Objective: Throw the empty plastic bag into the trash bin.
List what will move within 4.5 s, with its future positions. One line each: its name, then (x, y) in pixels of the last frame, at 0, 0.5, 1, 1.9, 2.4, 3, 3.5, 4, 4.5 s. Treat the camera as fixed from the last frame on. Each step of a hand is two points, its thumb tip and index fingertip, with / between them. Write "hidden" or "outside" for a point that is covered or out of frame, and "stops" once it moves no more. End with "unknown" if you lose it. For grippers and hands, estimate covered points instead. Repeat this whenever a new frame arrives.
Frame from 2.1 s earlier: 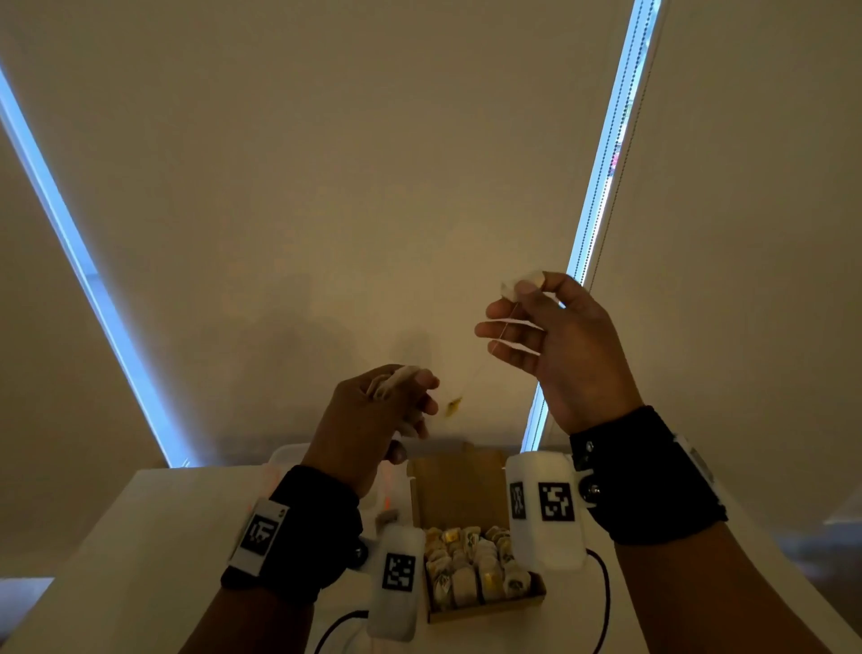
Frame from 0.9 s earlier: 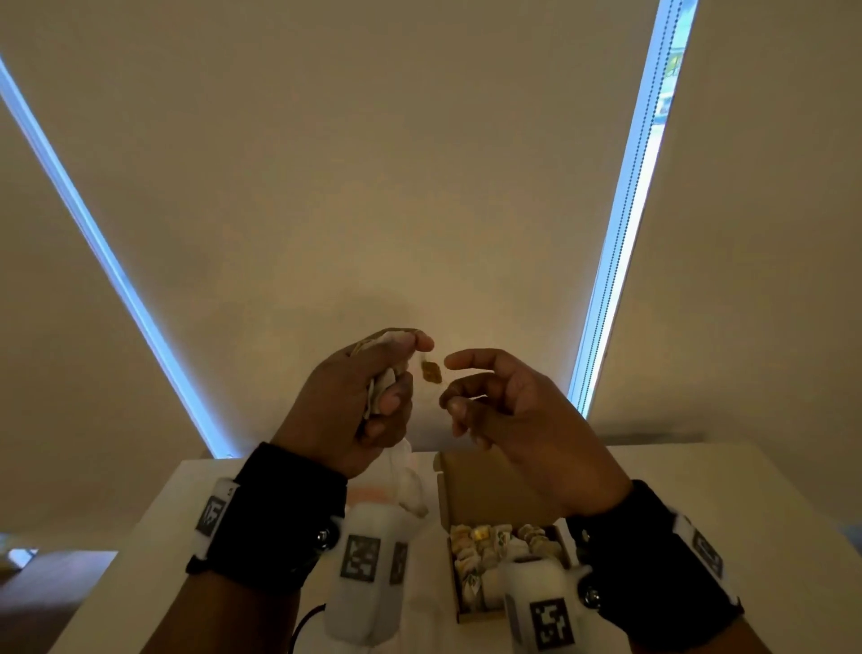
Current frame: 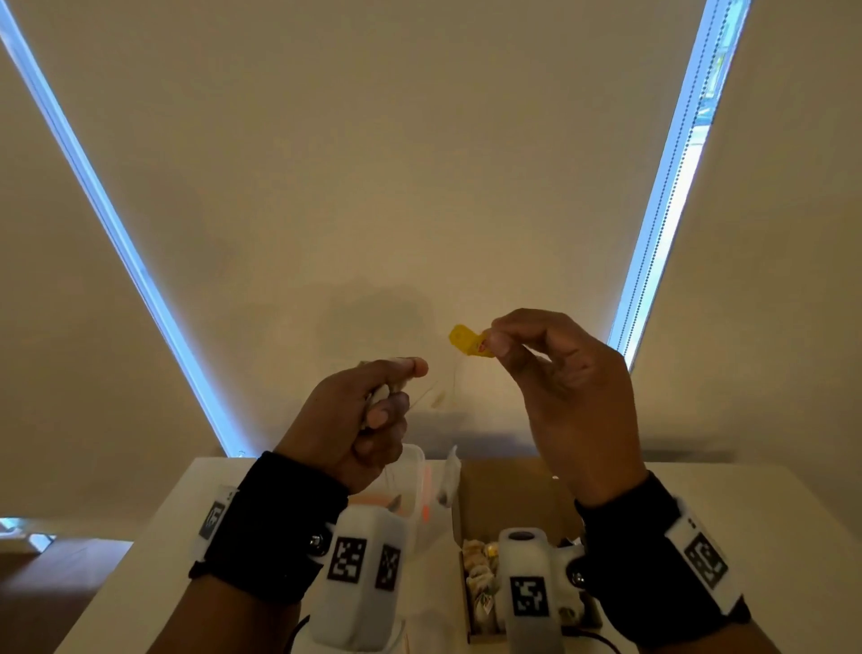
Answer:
bunch of tea bags: (379, 402) (349, 376) (332, 401) (280, 371) (432, 399) (425, 400) (431, 397) (424, 395) (421, 398)
tea bag with yellow tag: (448, 479) (418, 455) (433, 367) (489, 464) (529, 533) (532, 504) (520, 516) (533, 539) (598, 570)
tea bag with yellow tag: hidden hidden hidden hidden (493, 493) (503, 529) (467, 516) (435, 517) (397, 538)
left hand: (405, 364)/(421, 371) (353, 352)/(356, 352) (341, 370)/(342, 369) (283, 327)/(293, 327) (497, 417)/(488, 404) (476, 397)/(484, 428) (482, 405)/(465, 433) (481, 398)/(473, 433) (476, 391)/(479, 408)
right hand: (498, 340)/(495, 332) (519, 349)/(518, 361) (577, 313)/(555, 325) (535, 394)/(530, 402) (499, 387)/(485, 403) (526, 385)/(514, 396) (522, 374)/(503, 379) (541, 366)/(515, 360) (550, 350)/(537, 351)

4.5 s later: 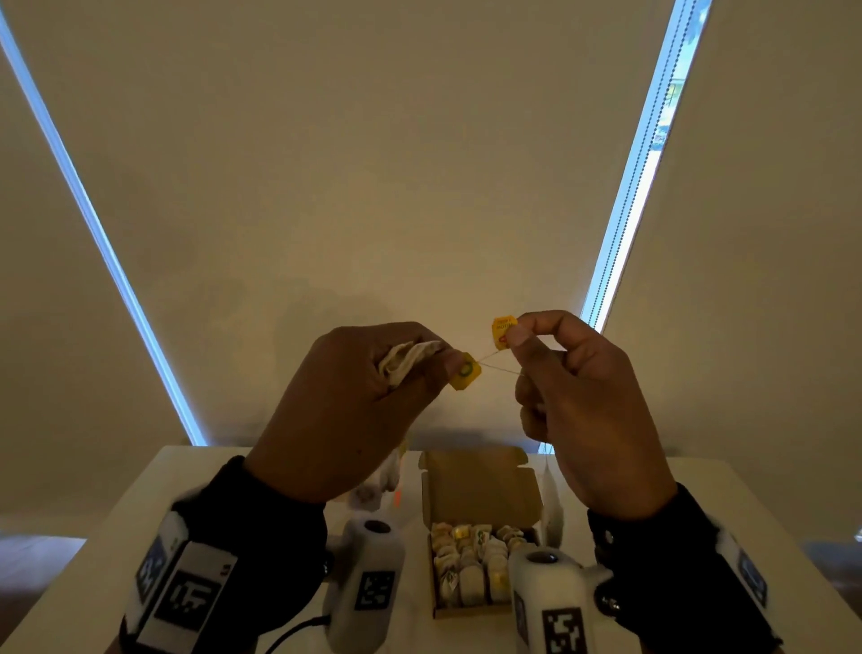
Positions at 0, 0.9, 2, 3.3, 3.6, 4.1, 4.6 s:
bunch of tea bags: (408, 360) (402, 322) (415, 329) (383, 277) (379, 274) stops
tea bag with yellow tag: (550, 506) (536, 429) (544, 412) (543, 439) (545, 429) (552, 448) (543, 436)
tea bag with yellow tag: (384, 475) (419, 458) (443, 393) (431, 381) (431, 369) stops
left hand: (455, 353)/(456, 372) (440, 318)/(444, 358) (474, 322)/(428, 360) (453, 278)/(435, 295) (462, 277)/(433, 287) (455, 275)/(418, 282) (461, 265)/(424, 281)
right hand: (517, 327)/(507, 328) (541, 314)/(524, 314) (520, 334)/(501, 331) (498, 327)/(482, 341) (483, 330)/(482, 339) (495, 336)/(486, 343) (480, 344)/(473, 345)

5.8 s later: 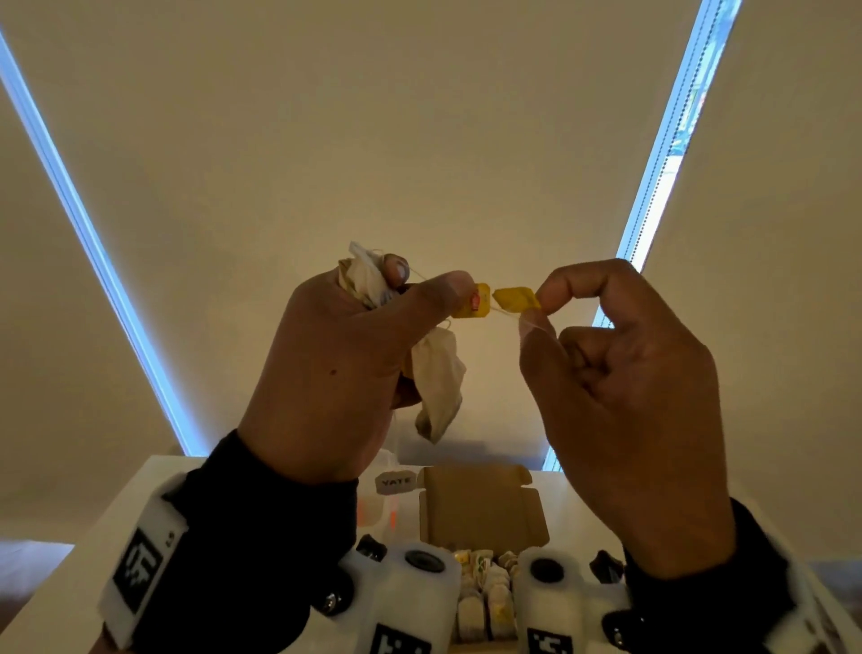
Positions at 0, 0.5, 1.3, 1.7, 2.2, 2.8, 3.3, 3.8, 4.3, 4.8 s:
bunch of tea bags: (364, 278) (358, 268) (366, 258) (357, 253) (337, 254) (348, 294) (342, 322) (439, 338) (428, 348) (359, 289)
tea bag with yellow tag: hidden hidden (559, 409) (563, 436) (588, 438) (615, 440) (594, 421) (496, 386) (473, 389) (421, 308)
tea bag with yellow tag: (438, 383) (436, 366) (441, 364) (439, 366) (432, 378) (412, 414) (364, 437) (437, 494) (461, 493) (402, 437)
left hand: (462, 284)/(420, 285) (456, 263)/(412, 270) (472, 259)/(437, 268) (463, 253)/(423, 266) (445, 261)/(400, 269) (433, 294)/(393, 312) (412, 322)/(394, 326) (491, 338)/(481, 377) (461, 356)/(458, 395) (395, 284)/(388, 340)
right hand: (520, 320)/(534, 312) (538, 347)/(505, 332) (535, 324)/(512, 315) (497, 337)/(502, 337) (530, 318)/(530, 322) (572, 292)/(551, 272) (595, 259)/(579, 263) (534, 220)/(516, 223) (631, 205)/(637, 251) (546, 298)/(556, 334)

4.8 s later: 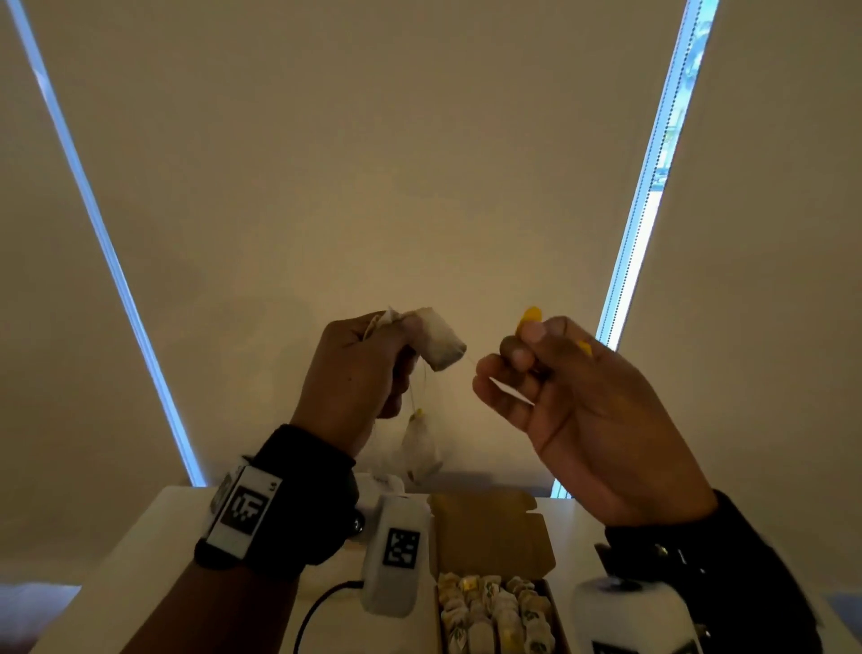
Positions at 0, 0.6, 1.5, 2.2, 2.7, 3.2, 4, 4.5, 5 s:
bunch of tea bags: (384, 324) (392, 307) (437, 362) (426, 322) (424, 319) (439, 328) (423, 294) (426, 273) (366, 259)
tea bag with yellow tag: (436, 338) (446, 331) (475, 403) (486, 351) (477, 350) (492, 359) (508, 362) (454, 443) (487, 423)
tea bag with yellow tag: (420, 448) (420, 441) (459, 481) (476, 458) (459, 452) (444, 426) (449, 397) (438, 395) (470, 406)
left hand: (413, 320)/(408, 365) (425, 308)/(431, 337) (470, 375)/(472, 383) (463, 316)/(474, 350) (469, 307)/(452, 356) (480, 325)/(486, 331) (458, 291)/(479, 296) (461, 271)/(483, 275) (403, 256)/(424, 258)
right hand: (534, 329)/(543, 356) (516, 395)/(492, 375) (485, 343)/(471, 343) (500, 327)/(490, 318) (536, 313)/(500, 301) (536, 324)/(505, 331) (515, 342)/(501, 316) (440, 429)/(429, 386) (491, 393)/(472, 409)

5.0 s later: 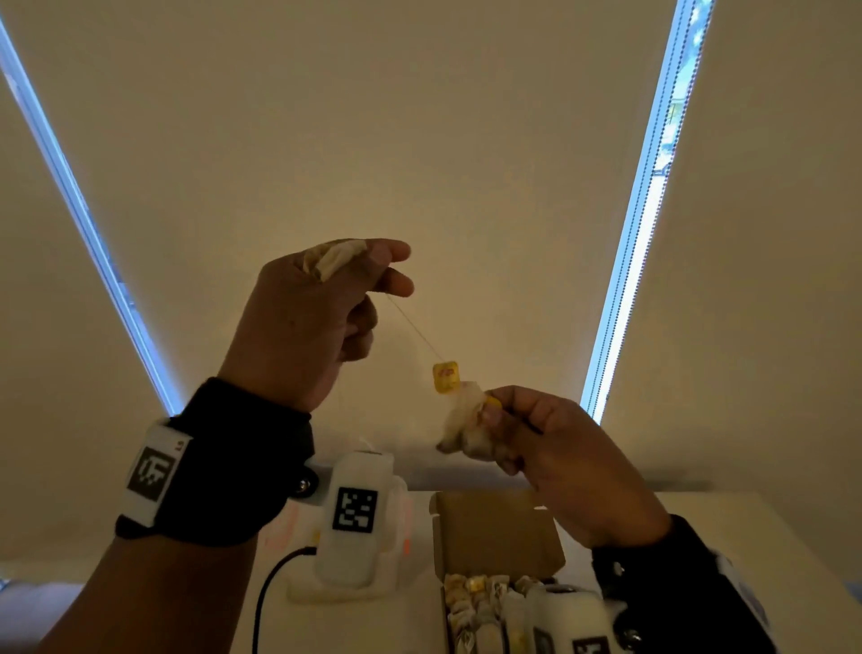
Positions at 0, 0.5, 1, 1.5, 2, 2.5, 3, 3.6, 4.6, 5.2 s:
bunch of tea bags: (335, 259) (335, 347) (359, 395) (390, 426) (381, 378) (402, 352) (402, 362) (416, 384) (454, 479) (489, 592)
tea bag with yellow tag: (477, 434) (569, 422) (569, 383) (554, 328) (524, 354) (497, 390) (495, 386) (481, 387) (509, 488) (532, 589)
tea bag with yellow tag: (458, 415) (545, 400) (549, 368) (534, 312) (501, 332) (471, 371) (465, 376) hidden hidden hidden
left hand: (376, 253)/(400, 255) (379, 346)/(378, 365) (385, 379)/(391, 415) (433, 440)/(444, 429) (424, 374)/(423, 388) (451, 337)/(461, 350) (455, 355)/(455, 363) (472, 398)/(472, 386) (500, 504)/(499, 489) (532, 611)/(530, 609)
right hand: (480, 401)/(461, 417) (572, 386)/(531, 394) (578, 352)/(543, 347) (561, 311)/(539, 312) (535, 331)/(502, 337) (504, 355)/(483, 366) (508, 368)/(503, 338) (483, 375)/(487, 375) (510, 525)/(521, 477) (531, 605)/(536, 592)

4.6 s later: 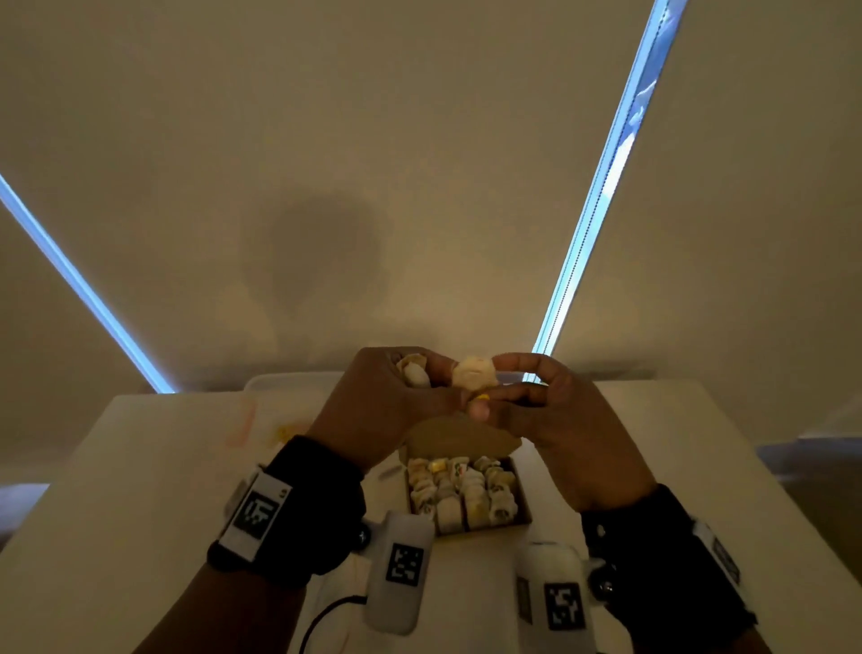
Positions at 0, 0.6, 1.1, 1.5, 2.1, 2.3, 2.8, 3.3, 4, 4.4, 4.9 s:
bunch of tea bags: (414, 369) (450, 474) (425, 517) (417, 493) (428, 397) (444, 355) (367, 276) (258, 260) (369, 253) (412, 252) hidden
tea bag with yellow tag: (474, 376) (491, 469) (476, 500) (471, 505) hidden hidden hidden hidden hidden hidden hidden
white tea bag: hidden hidden hidden hidden hidden hidden (441, 331) (546, 265) (434, 296) (441, 291) (414, 282)
left hand: (463, 393)/(462, 378) (490, 488)/(489, 486) (452, 521)/(449, 518) (408, 446)/(440, 479) (407, 350)/(449, 371) (422, 340)/(452, 335) (354, 271)/(366, 258) (257, 270)/(266, 252) (407, 263)/(415, 224) (455, 308)/(447, 268) (401, 231)/(409, 256)
right hand: (473, 413)/(487, 366) (490, 482)/(494, 471) (486, 504)/(485, 497) (482, 506)/(481, 507) (413, 422)/(422, 408) (439, 364)/(438, 357) (457, 315)/(435, 304) (560, 261)/(541, 265) (453, 272)/(428, 295) (448, 256)/(432, 268) (439, 233)/(423, 232)

